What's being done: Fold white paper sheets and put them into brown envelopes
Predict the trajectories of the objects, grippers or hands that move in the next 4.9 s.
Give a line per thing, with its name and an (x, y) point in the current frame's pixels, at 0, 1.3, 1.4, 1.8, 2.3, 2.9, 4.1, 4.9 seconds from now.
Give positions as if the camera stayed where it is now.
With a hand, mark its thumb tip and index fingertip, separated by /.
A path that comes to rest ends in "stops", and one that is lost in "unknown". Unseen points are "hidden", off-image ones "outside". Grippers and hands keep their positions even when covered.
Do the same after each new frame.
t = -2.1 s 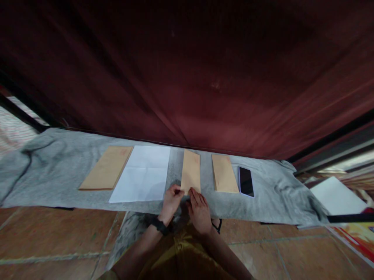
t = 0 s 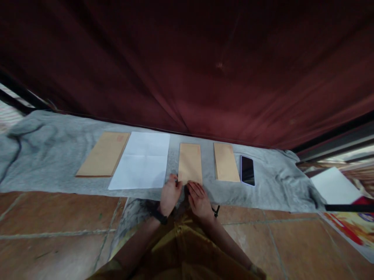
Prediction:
left hand: (179, 183)/(178, 179) (184, 196)/(187, 186) (184, 196)/(187, 186) (183, 196)/(187, 185) (181, 197)/(182, 184) (191, 195)/(194, 181) (200, 164)/(199, 154) (185, 191)/(188, 180)
right hand: (191, 197)/(186, 186) (196, 195)/(194, 185) (192, 195)/(189, 185) (192, 196)/(189, 184) (200, 196)/(197, 184) (202, 194)/(200, 183) (203, 194)/(200, 183) (203, 190)/(200, 180)

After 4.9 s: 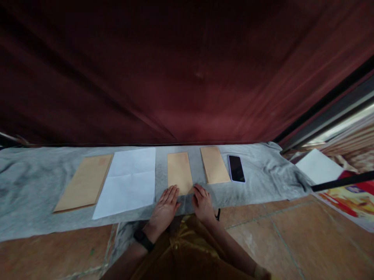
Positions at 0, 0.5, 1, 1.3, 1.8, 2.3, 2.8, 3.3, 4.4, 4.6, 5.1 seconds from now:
brown envelope: (179, 173) (179, 171) (164, 160) (172, 170) (176, 180) (176, 180) (175, 181) (177, 177) (172, 174) (171, 174) (174, 171)
left hand: (178, 203)/(180, 190) (176, 197)/(181, 188) (157, 180)/(158, 180) (162, 190)/(159, 194) (167, 197)/(164, 195) (174, 199)/(173, 199) (173, 202)/(174, 202) (177, 198)/(176, 198) (185, 200)/(185, 199) (184, 199)/(183, 198) (183, 198)/(181, 195)
right hand: (195, 198)/(192, 188) (193, 191)/(192, 187) (187, 190)/(185, 186) (180, 193)/(178, 190) (183, 198)/(184, 198) (185, 198)/(186, 195) (186, 195)/(186, 198) (186, 204)/(180, 194) (191, 188)/(190, 189) (195, 183)/(196, 184) (196, 183)/(198, 182)

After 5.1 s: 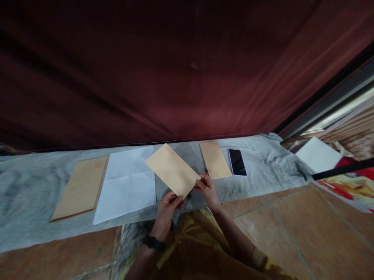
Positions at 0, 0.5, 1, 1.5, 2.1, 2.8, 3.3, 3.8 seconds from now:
brown envelope: (173, 170) (170, 176) (179, 177) (180, 179) (177, 180) (179, 181) (180, 175) (184, 169)
left hand: (185, 197)/(182, 193) (189, 198)/(187, 197) (192, 200)/(191, 200) (192, 197)/(198, 192) (195, 190)/(197, 180) (173, 185)/(171, 175) (187, 198)/(187, 187) (191, 193)/(191, 192)
right hand: (197, 181)/(198, 179) (195, 182)/(195, 182) (199, 185)/(198, 186) (201, 184)/(201, 186) (201, 187)/(201, 179) (202, 187)/(201, 179) (201, 184)/(204, 185) (195, 187)/(199, 190)

